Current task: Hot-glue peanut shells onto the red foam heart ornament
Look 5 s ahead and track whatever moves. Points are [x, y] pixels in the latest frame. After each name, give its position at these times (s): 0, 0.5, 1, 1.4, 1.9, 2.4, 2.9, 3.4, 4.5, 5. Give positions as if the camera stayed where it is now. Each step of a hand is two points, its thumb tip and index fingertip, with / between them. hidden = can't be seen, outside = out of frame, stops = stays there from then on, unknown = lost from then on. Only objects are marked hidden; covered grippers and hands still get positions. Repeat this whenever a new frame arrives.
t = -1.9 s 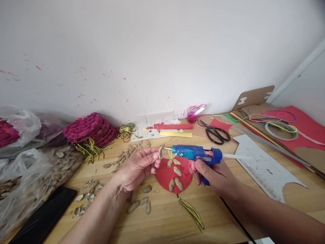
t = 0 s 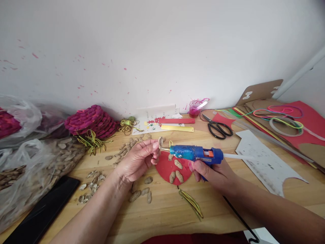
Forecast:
blue hot glue gun: [197, 155] [196, 154] [198, 140] [194, 137] [193, 139] stops
peanut shell half: [160, 143] [160, 143] [165, 150] [171, 162] stops
left hand: [160, 144]/[155, 150] [159, 144]/[155, 150] [165, 152]/[162, 150] [171, 166]/[169, 164] [170, 164]/[168, 167] [170, 164]/[168, 167] [170, 163]/[168, 168] [168, 159]/[168, 160] [171, 161]/[167, 165] [171, 162]/[166, 166]
right hand: [193, 161]/[195, 173] [193, 160]/[193, 173] [194, 144]/[190, 153] [190, 138]/[186, 148] [189, 140]/[187, 151] stops

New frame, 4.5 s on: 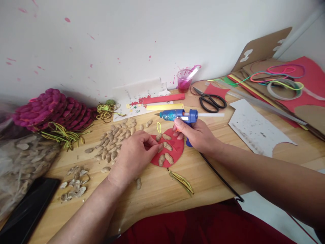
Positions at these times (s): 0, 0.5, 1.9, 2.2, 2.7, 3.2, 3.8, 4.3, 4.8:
blue hot glue gun: [180, 117] [180, 116] [180, 115] [181, 114] [182, 115] [188, 110] [183, 110] stops
left hand: [159, 144]/[155, 149] [159, 145]/[154, 150] [182, 162]/[169, 146] [186, 163]/[169, 148] [187, 162]/[170, 152] [188, 162]/[171, 152] [189, 165]/[171, 153] [190, 168]/[171, 147] [188, 166]/[170, 148]
right hand: [174, 119]/[176, 131] [174, 118]/[175, 130] [177, 118]/[176, 129] [177, 117]/[176, 128] [180, 117]/[177, 129] [187, 108]/[178, 123] [180, 112]/[177, 125] stops

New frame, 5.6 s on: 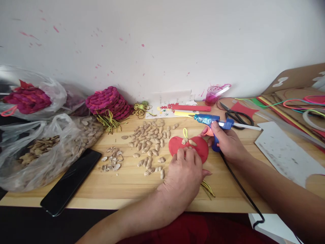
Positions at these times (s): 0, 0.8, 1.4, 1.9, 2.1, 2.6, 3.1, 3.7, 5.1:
left hand: [207, 172]/[193, 150] [208, 170]/[193, 151] [207, 170]/[192, 151] [208, 171]/[193, 153] [208, 171]/[193, 150] [207, 170]/[193, 150] [203, 169]/[194, 149] [186, 140]/[182, 141] [180, 137]/[185, 139]
right hand: [212, 121]/[204, 133] [211, 121]/[204, 134] [212, 121]/[205, 134] [212, 121]/[205, 134] [212, 120]/[205, 134] [211, 121]/[205, 134] [213, 120]/[205, 132] [207, 112]/[203, 128] [207, 116]/[200, 129]

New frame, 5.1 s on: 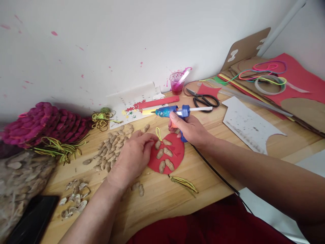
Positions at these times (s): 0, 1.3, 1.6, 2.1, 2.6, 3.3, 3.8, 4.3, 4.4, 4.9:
blue hot glue gun: [173, 112] [173, 115] [172, 115] [182, 111] [183, 124] [180, 125] stops
peanut shell half: [158, 144] hidden hidden [145, 130] [138, 128] stops
left hand: [151, 141]/[159, 141] [165, 146]/[168, 149] [167, 148]/[167, 149] [148, 134]/[145, 134] [137, 132]/[137, 134] stops
right hand: [170, 111]/[170, 126] [169, 113]/[170, 131] [169, 114]/[170, 131] [181, 112]/[174, 128] [180, 134]/[178, 150] [176, 133]/[178, 150] [175, 132]/[178, 151] [175, 131]/[178, 148] stops

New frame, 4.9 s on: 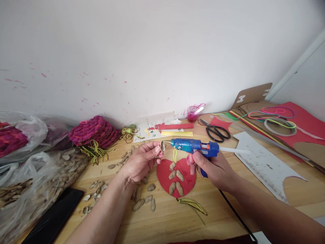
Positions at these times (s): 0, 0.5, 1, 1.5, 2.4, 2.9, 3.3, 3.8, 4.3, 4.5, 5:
blue hot glue gun: [195, 146] [195, 146] [194, 146] [193, 153] [192, 152] [192, 153] [192, 153] [192, 151] [193, 146] [190, 139] [188, 140]
peanut shell half: [162, 146] [163, 146] [162, 146] [158, 142] [158, 142] [157, 142] [157, 142] [157, 142] [159, 143] [168, 150] hidden
left hand: [162, 149]/[161, 150] [162, 149]/[161, 150] [162, 149]/[160, 151] [158, 144]/[157, 146] [159, 145]/[157, 145] [157, 144]/[156, 146] [158, 145]/[157, 146] [158, 146]/[157, 146] [159, 145]/[157, 146] [168, 152]/[166, 150] [180, 166]/[184, 163]
right hand: [192, 151]/[192, 167] [192, 152]/[192, 166] [192, 152]/[192, 165] [189, 160]/[191, 176] [187, 160]/[191, 176] [188, 159]/[192, 174] [188, 159]/[193, 176] [189, 158]/[193, 173] [188, 150]/[190, 162] [187, 143]/[186, 151] [184, 143]/[184, 151]

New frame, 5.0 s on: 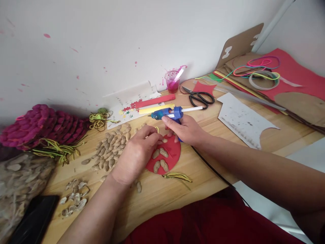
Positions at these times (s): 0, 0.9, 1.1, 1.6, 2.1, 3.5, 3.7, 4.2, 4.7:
left hand: [161, 145]/[165, 140] [159, 142]/[164, 144] [160, 142]/[164, 144] [153, 139]/[161, 137] [161, 141]/[165, 143] [157, 140]/[163, 141] [146, 139]/[150, 139] [154, 144]/[153, 146] [152, 142]/[153, 146]

